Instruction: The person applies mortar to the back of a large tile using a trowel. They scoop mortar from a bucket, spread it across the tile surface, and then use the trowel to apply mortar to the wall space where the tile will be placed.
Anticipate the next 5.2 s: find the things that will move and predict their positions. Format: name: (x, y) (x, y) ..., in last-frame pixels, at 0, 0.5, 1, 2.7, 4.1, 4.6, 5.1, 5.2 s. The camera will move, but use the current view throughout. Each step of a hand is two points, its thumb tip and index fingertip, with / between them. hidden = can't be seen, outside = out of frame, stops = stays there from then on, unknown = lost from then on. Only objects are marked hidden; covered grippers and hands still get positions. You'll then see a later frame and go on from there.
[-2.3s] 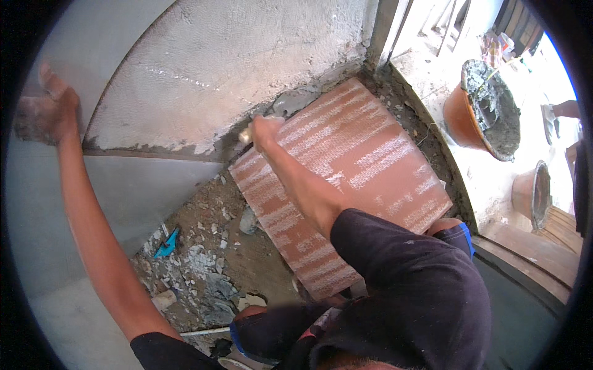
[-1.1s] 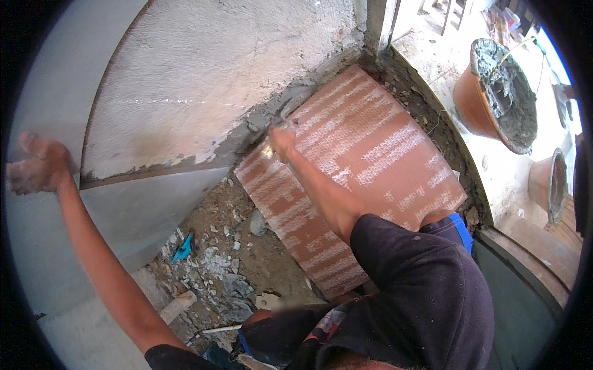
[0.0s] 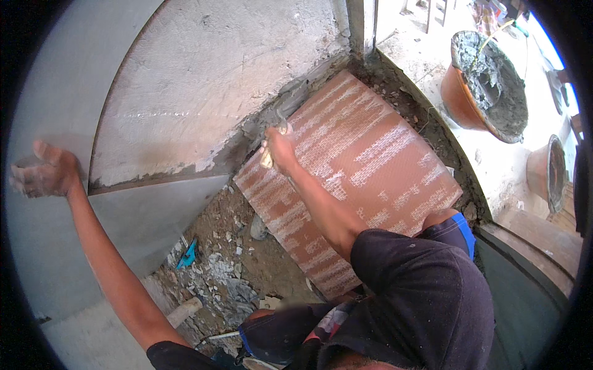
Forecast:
mortar trowel with wooden handle: (280, 120) (288, 106) (281, 101) (512, 91) (505, 110) (493, 136) (340, 107) (335, 117)
right hand: (268, 128)/(270, 126) (281, 105)/(281, 108) (267, 102)/(271, 103) (520, 98)/(523, 93) (508, 124)/(505, 136) (485, 163)/(485, 153) (346, 122)/(345, 124) (335, 132)/(333, 131)

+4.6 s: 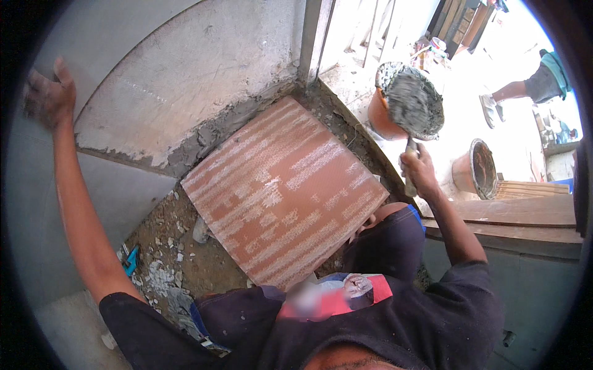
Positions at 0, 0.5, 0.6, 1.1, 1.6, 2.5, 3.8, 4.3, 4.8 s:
mortar trowel with wooden handle: (410, 134) (285, 120) (279, 128) (266, 113) (239, 127) (237, 121) (255, 101) (263, 130) (281, 145)
right hand: (404, 154)/(405, 149) (288, 132)/(287, 135) (278, 140)/(277, 140) (261, 122)/(267, 122) (231, 134)/(242, 132) (229, 126)/(239, 122) (244, 106)/(256, 104) (252, 139)/(254, 141) (292, 157)/(291, 146)

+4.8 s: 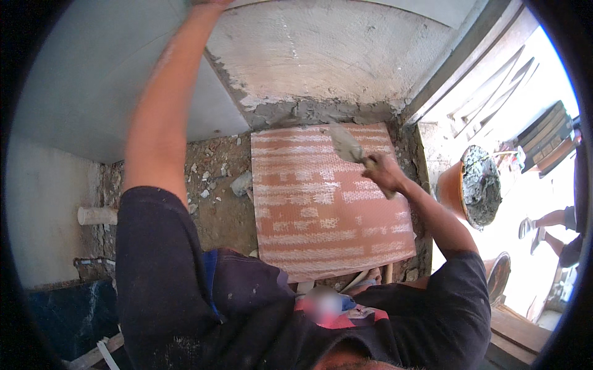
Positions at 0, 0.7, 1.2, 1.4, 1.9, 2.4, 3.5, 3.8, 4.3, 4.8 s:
mortar trowel with wooden handle: (361, 158) (472, 209) (497, 223) (493, 215) (490, 171) (491, 170) (482, 188) (478, 200) stops
white water bucket: hidden hidden hidden hidden hidden hidden (159, 317) (163, 314) (155, 251) (255, 193)
left hand: outside (259, 29)/(245, 8) (271, 155)/(268, 144) (249, 197)/(244, 189) (242, 232)/(242, 232) (251, 236)/(251, 235) (174, 317)/(166, 326) (164, 319)/(159, 324) (150, 276)/(149, 269) (222, 207)/(221, 197)
right hand: (365, 174)/(368, 164) (467, 227)/(475, 217) (494, 242)/(501, 240) (491, 231)/(498, 229) (497, 188)/(496, 188) (496, 183)/(501, 185) (485, 179)/(492, 178) (457, 166)/(462, 165) (303, 150)/(306, 143) (260, 182)/(261, 175)

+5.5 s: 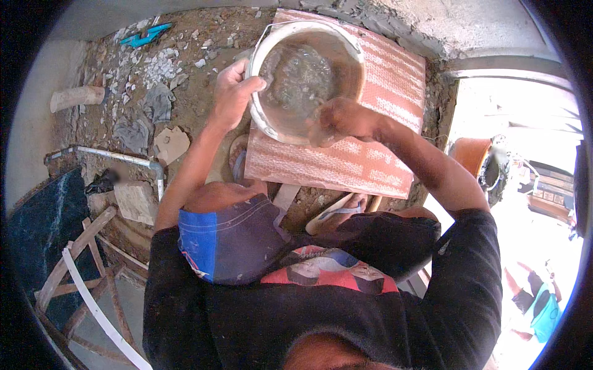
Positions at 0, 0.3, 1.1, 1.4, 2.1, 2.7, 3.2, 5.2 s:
white water bucket: (305, 83) (306, 95) (335, 104) (335, 103) (338, 111) (341, 104) (322, 128) (245, 120)
small gray-green sponge: (322, 129) (314, 91) (365, 160) (366, 107) (378, 144) (375, 102) (372, 125) (254, 116)
left hand: (261, 80)/(263, 73) (266, 86)/(266, 82) (298, 86)/(298, 84) (300, 88)/(301, 85) (303, 96)/(306, 89) (300, 91)/(305, 82) (274, 126)/(280, 111) (204, 124)/(205, 112)
right hand: (317, 128)/(309, 125) (316, 96)/(311, 96) (361, 160)/(357, 159) (365, 113)/(357, 107) (371, 138)/(367, 147) (377, 105)/(370, 95) (365, 111)/(357, 117) (248, 112)/(250, 113)

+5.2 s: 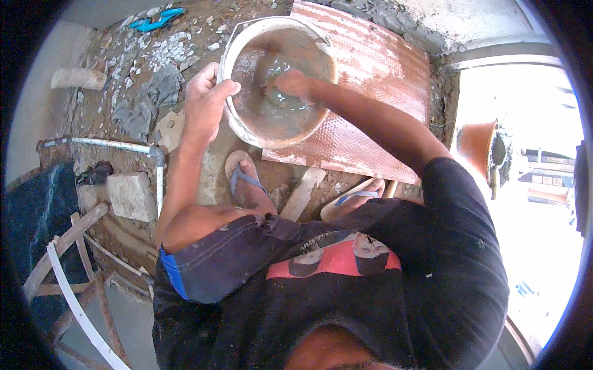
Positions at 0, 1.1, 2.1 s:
white water bucket: (278, 83) (286, 84) (298, 80)
small gray-green sponge: (276, 92) (286, 98) (314, 79)
left hand: (232, 84)/(234, 73) (237, 85)/(241, 74) (253, 80)/(252, 76)
right hand: (270, 88)/(271, 91) (275, 95)/(275, 98) (309, 82)/(308, 81)

